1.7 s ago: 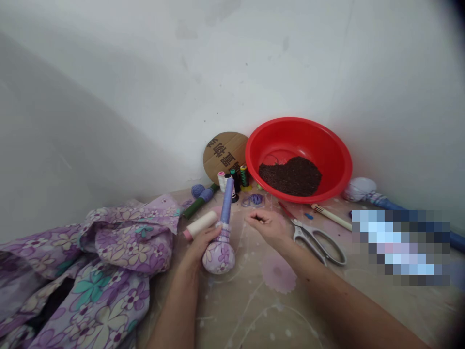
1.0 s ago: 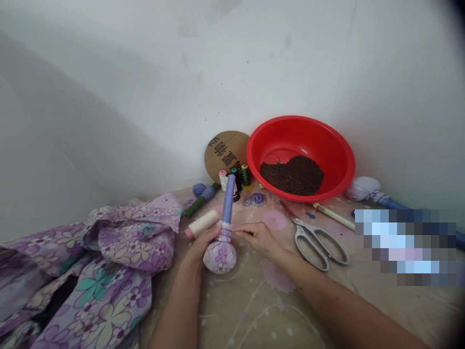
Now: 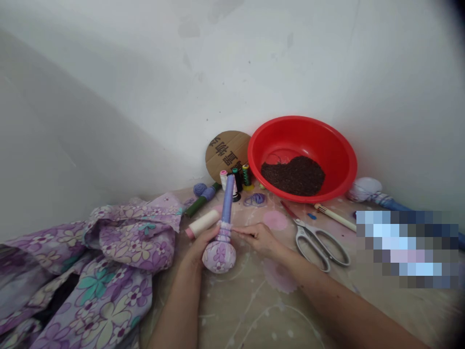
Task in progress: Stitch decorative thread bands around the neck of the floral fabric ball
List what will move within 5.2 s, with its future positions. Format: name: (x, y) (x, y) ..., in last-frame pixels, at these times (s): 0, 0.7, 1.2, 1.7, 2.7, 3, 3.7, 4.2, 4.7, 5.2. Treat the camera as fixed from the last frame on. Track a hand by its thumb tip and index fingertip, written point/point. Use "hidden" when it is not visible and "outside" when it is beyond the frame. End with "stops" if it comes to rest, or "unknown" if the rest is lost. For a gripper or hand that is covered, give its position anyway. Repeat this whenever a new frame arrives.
floral fabric ball with purple handle: (221, 245) (221, 246) (223, 247) (223, 247) (223, 247) (224, 248) (228, 249) (230, 249) (232, 250) (233, 252)
sewing needle with thread: (231, 229) (231, 229) (233, 229) (234, 230) (233, 230) (234, 230) (237, 229) (239, 227) (238, 227) (241, 222)
left hand: (222, 227)/(223, 229) (221, 227)/(223, 229) (223, 227)/(225, 229) (223, 228)/(225, 230) (222, 228)/(224, 229) (223, 228)/(227, 232) (232, 230)/(234, 234) (234, 232)/(237, 230) (234, 229)/(237, 229) (238, 228)/(240, 228)
right hand: (239, 236)/(231, 230) (237, 234)/(229, 229) (238, 232)/(231, 231) (239, 232)/(231, 231) (239, 233)/(231, 231) (239, 232)/(233, 233) (238, 234)/(238, 232) (245, 230)/(239, 228) (240, 229)/(241, 235) (244, 222)/(242, 228)

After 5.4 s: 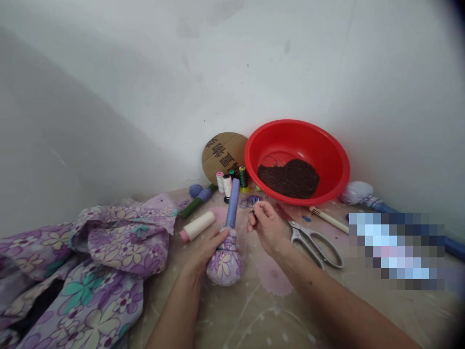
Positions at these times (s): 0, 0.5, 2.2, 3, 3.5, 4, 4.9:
floral fabric ball with purple handle: (226, 254) (222, 254) hidden (216, 252) stops
sewing needle with thread: (253, 208) (272, 196) (261, 200) (225, 234) stops
right hand: (253, 206)/(254, 212) (274, 198)/(271, 200) (261, 203)/(259, 200) (234, 240)/(225, 235) stops

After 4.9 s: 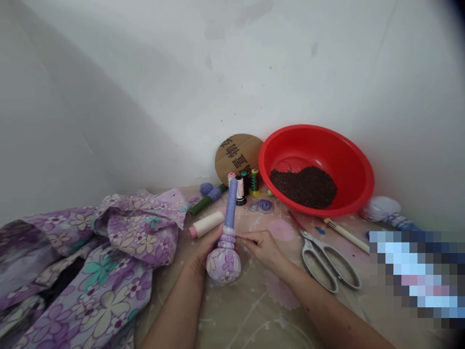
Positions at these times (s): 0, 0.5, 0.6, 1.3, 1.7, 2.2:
left hand: (225, 227)/(230, 232) (225, 229)/(226, 234) (225, 229)/(227, 234) (226, 230)/(233, 238) (227, 232)/(234, 242) (231, 232)/(234, 237)
right hand: (241, 241)/(232, 236) (243, 241)/(233, 237) (242, 242)/(233, 237) (244, 240)/(234, 240) (244, 236)/(240, 242) (242, 237)/(239, 240)

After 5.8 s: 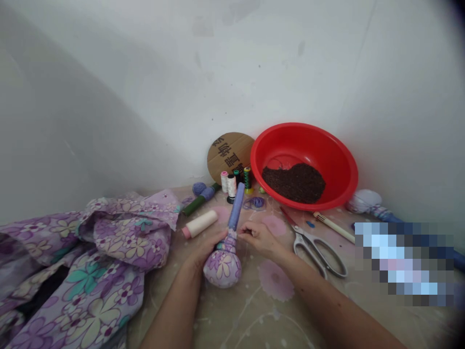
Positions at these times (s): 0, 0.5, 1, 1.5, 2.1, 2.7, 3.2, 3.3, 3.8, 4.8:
sewing needle with thread: (237, 233) (251, 219) (266, 204) (236, 229) (232, 235) stops
left hand: (231, 230)/(230, 231) (232, 229)/(229, 228) (229, 229)/(231, 232) (225, 229)/(228, 235) (220, 229)/(229, 233) (220, 229)/(228, 235) (221, 230)/(229, 233) (220, 229)/(229, 233) (220, 230)/(229, 235) (223, 232)/(228, 237)
right hand: (240, 235)/(239, 239) (251, 219)/(256, 224) (267, 205)/(268, 207) (240, 233)/(234, 235) (238, 239)/(229, 234) (238, 240)/(229, 234) (237, 241)/(230, 235) (238, 241)/(229, 235) (237, 240)/(229, 237) (233, 236)/(235, 242)

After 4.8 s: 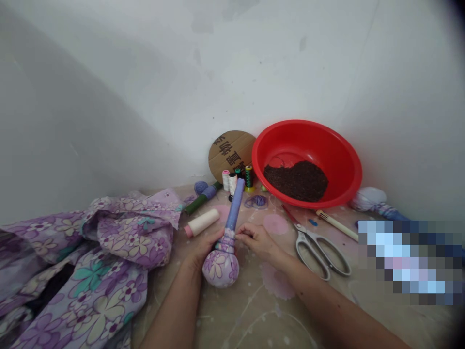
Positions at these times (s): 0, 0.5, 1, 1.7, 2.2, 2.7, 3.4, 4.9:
sewing needle with thread: (235, 235) (236, 233) (233, 230) (236, 229) (245, 218) (286, 188) (238, 232) (261, 205)
left hand: (225, 230)/(230, 235) (226, 232)/(227, 231) (228, 229)/(230, 226) (235, 232)/(237, 227) (234, 232)/(239, 230) (232, 234)/(233, 234) (232, 234)/(236, 232) (227, 232)/(232, 235)
right hand: (235, 235)/(237, 240) (239, 238)/(234, 233) (239, 232)/(237, 236) (241, 234)/(237, 238) (248, 217)/(245, 222) (289, 194)/(284, 190) (243, 238)/(238, 236) (263, 207)/(262, 209)

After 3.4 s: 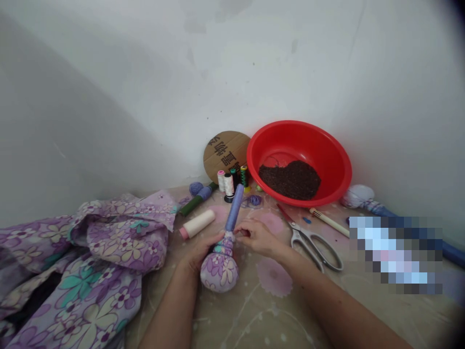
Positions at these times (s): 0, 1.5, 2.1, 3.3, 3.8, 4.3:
sewing needle with thread: (234, 233) (256, 205) (228, 232) stops
left hand: (227, 235)/(232, 232) (223, 233)/(228, 235) (216, 228)/(224, 230) stops
right hand: (238, 238)/(233, 236) (258, 206)/(257, 209) (234, 238)/(226, 233) (233, 239)/(226, 233) (231, 237)/(226, 237) (231, 238)/(226, 237)

